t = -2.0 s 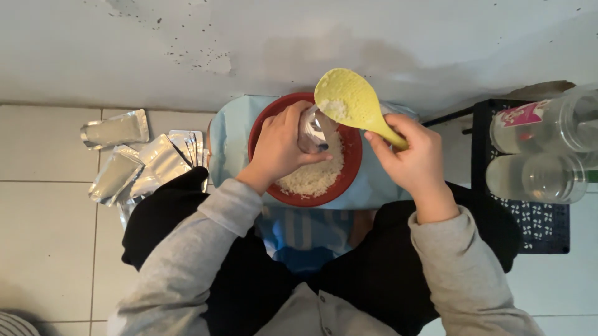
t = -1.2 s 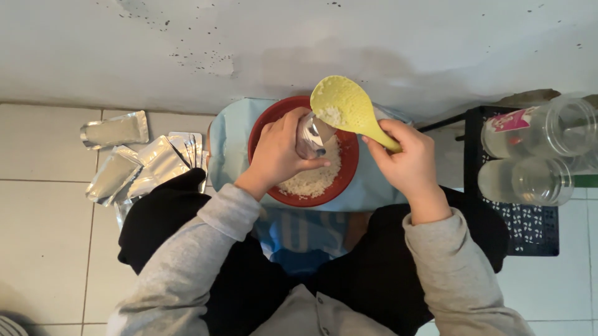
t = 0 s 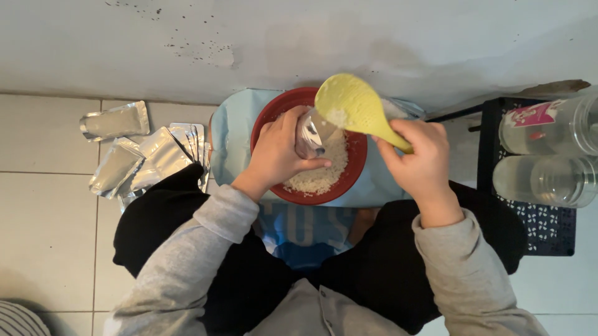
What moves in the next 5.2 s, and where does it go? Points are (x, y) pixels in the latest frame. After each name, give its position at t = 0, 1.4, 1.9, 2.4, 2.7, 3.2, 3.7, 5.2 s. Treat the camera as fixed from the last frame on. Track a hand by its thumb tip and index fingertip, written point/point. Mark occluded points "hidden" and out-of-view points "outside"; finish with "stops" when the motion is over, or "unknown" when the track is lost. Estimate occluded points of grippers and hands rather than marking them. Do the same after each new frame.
yellow plastic rice spoon: (359, 110) (359, 111) (360, 125) (363, 142) (335, 165) (350, 174) stops
clear-fronted silver zip pouch: (314, 133) (314, 139) (313, 143) (297, 133) (292, 136) (309, 125) (319, 123) (326, 120)
left hand: (330, 166)/(307, 110) (327, 172)/(306, 117) (327, 174)/(308, 118) (313, 146)/(297, 100) (284, 111)/(315, 106) (317, 109)/(325, 93) (337, 112)/(338, 92) (320, 127)/(325, 82)
right hand: (380, 135)/(387, 128) (376, 135)/(384, 129) (375, 150)/(385, 144) (377, 162)/(381, 150) (346, 169)/(347, 144) (337, 188)/(354, 111) (343, 171)/(366, 104) (342, 168)/(367, 81)

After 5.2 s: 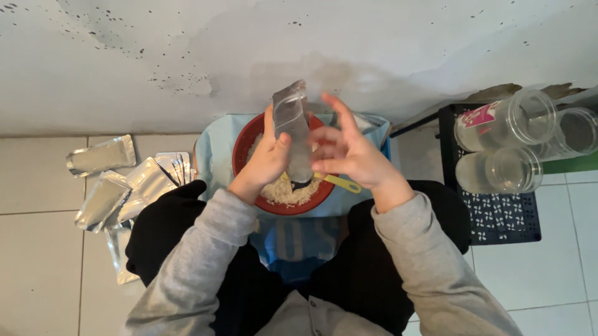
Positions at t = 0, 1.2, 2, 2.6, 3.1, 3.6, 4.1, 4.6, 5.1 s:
yellow plastic rice spoon: (321, 175) (321, 175) (321, 175) (321, 175) (321, 175) (321, 175) (321, 175) (321, 175) (316, 163)
clear-fronted silver zip pouch: (293, 131) (287, 145) (267, 140) (273, 140) (279, 148) (316, 116) (342, 104) (321, 119) (270, 128)
left hand: (288, 136)/(290, 100) (285, 152)/(282, 110) (219, 136)/(286, 115) (235, 137)/(288, 115) (242, 120)/(275, 105) (275, 126)/(308, 116) (294, 118)/(319, 108) (298, 133)/(280, 101) (304, 137)/(231, 94)
right hand: (313, 173)/(326, 96) (307, 164)/(329, 106) (314, 174)/(315, 108) (306, 170)/(311, 93) (304, 137)/(298, 146) (343, 106)/(331, 123) (372, 95)/(349, 102) (349, 115)/(342, 132) (284, 153)/(295, 154)

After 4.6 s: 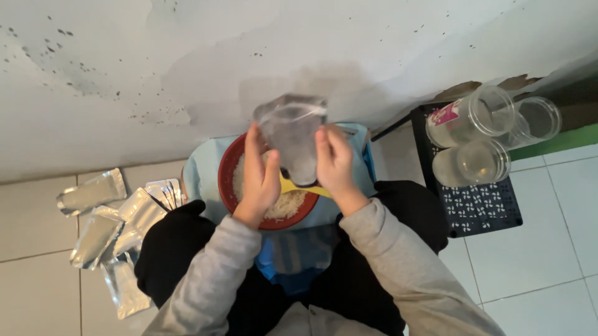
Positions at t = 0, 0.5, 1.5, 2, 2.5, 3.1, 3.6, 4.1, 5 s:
yellow plastic rice spoon: (299, 187) (292, 174) (284, 160) (276, 139) (264, 178) (271, 201) (284, 154) (276, 172) (281, 179)
clear-fronted silver zip pouch: (294, 137) (248, 151) (236, 155) (219, 164) (224, 158) (230, 167) (231, 166) (230, 168) (239, 166)
left hand: (274, 152)/(253, 125) (280, 156)/(206, 124) (242, 179)/(232, 127) (223, 189)/(212, 137) (230, 188)/(218, 126) (237, 196)/(226, 135) (239, 193)/(227, 134) (238, 198)/(225, 137) (245, 193)/(235, 136)
right hand: (320, 130)/(315, 147) (264, 173)/(276, 172) (320, 176)/(312, 165) (314, 160)/(310, 154) (297, 194)/(283, 188) (309, 214)/(307, 213) (315, 166)/(309, 163) (309, 178)/(305, 175) (305, 182)/(303, 180)

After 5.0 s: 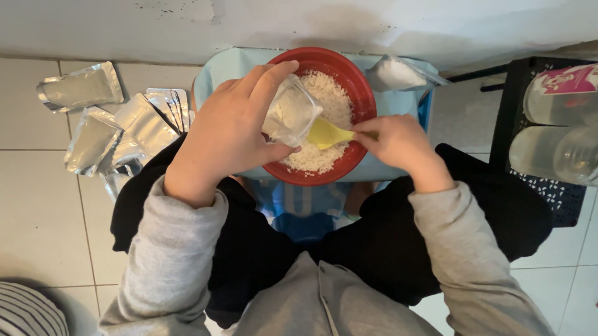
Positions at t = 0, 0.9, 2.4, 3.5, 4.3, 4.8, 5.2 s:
yellow plastic rice spoon: (336, 135) (373, 119) (389, 74) (386, 60) (374, 75) stops
clear-fronted silver zip pouch: (290, 112) (294, 112) (309, 109) (314, 97) (314, 104) stops
left hand: (289, 149)/(294, 67) (292, 150)/(300, 62) (310, 150)/(309, 69) (314, 135)/(309, 53) stops
right hand: (356, 135)/(351, 130) (411, 129)/(408, 116) (447, 76)/(455, 88) (427, 86)/(446, 87) (412, 86)/(430, 89) (410, 94)/(429, 90) (412, 95)/(431, 93)

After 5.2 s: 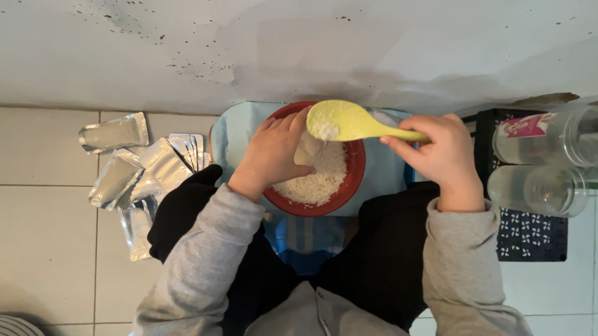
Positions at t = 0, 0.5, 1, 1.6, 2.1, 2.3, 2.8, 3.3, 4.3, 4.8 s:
yellow plastic rice spoon: (357, 124) (354, 127) (365, 120) (359, 144) (345, 138) (336, 130) (298, 160) (340, 178) (318, 185) (316, 154)
clear-fronted silver zip pouch: (309, 147) (310, 149) (298, 140) (305, 142) (305, 133) (301, 135) (273, 145) (279, 151) stops
left hand: (310, 174)/(307, 108) (310, 174)/(308, 109) (301, 171)/(297, 105) (306, 176)/(303, 110) (303, 171)/(305, 95) (299, 169)/(300, 97) (279, 172)/(268, 110) (278, 181)/(276, 115) (288, 179)/(285, 113) (287, 178)/(281, 115)
right hand: (387, 138)/(402, 136) (384, 139)/(397, 136) (394, 139)/(405, 139) (384, 164)/(389, 160) (361, 158)/(363, 151) (358, 155)/(354, 143) (322, 183)/(301, 163) (370, 192)/(352, 183) (345, 192)/(334, 188) (340, 164)/(330, 156)

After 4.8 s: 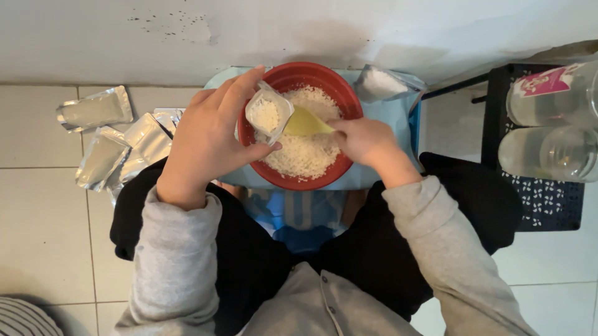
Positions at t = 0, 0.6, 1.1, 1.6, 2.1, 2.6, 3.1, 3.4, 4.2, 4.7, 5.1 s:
yellow plastic rice spoon: (309, 123) (340, 110) (337, 107) (333, 103) (351, 141) (348, 104) (302, 108) (306, 135) (319, 111) (331, 113) (334, 106)
clear-fronted silver zip pouch: (267, 113) (269, 138) (274, 132) (275, 131) (267, 136) (269, 138) (266, 136) (264, 139) (269, 136) (273, 138) (277, 137)
left hand: (274, 146)/(261, 71) (266, 163)/(264, 101) (270, 158)/(271, 95) (273, 158)/(273, 93) (262, 160)/(265, 102) (266, 161)/(265, 105) (264, 160)/(262, 100) (261, 162)/(257, 102) (268, 159)/(264, 102) (265, 162)/(270, 101) (273, 157)/(273, 99)
right hand: (336, 133)/(325, 125) (362, 123)/(356, 122) (367, 128)/(360, 118) (357, 131)/(355, 113) (364, 146)/(363, 154) (375, 124)/(369, 127) (339, 124)/(320, 113) (344, 148)/(325, 143) (343, 133)/(332, 120) (369, 141)/(353, 126) (364, 139)/(362, 129)

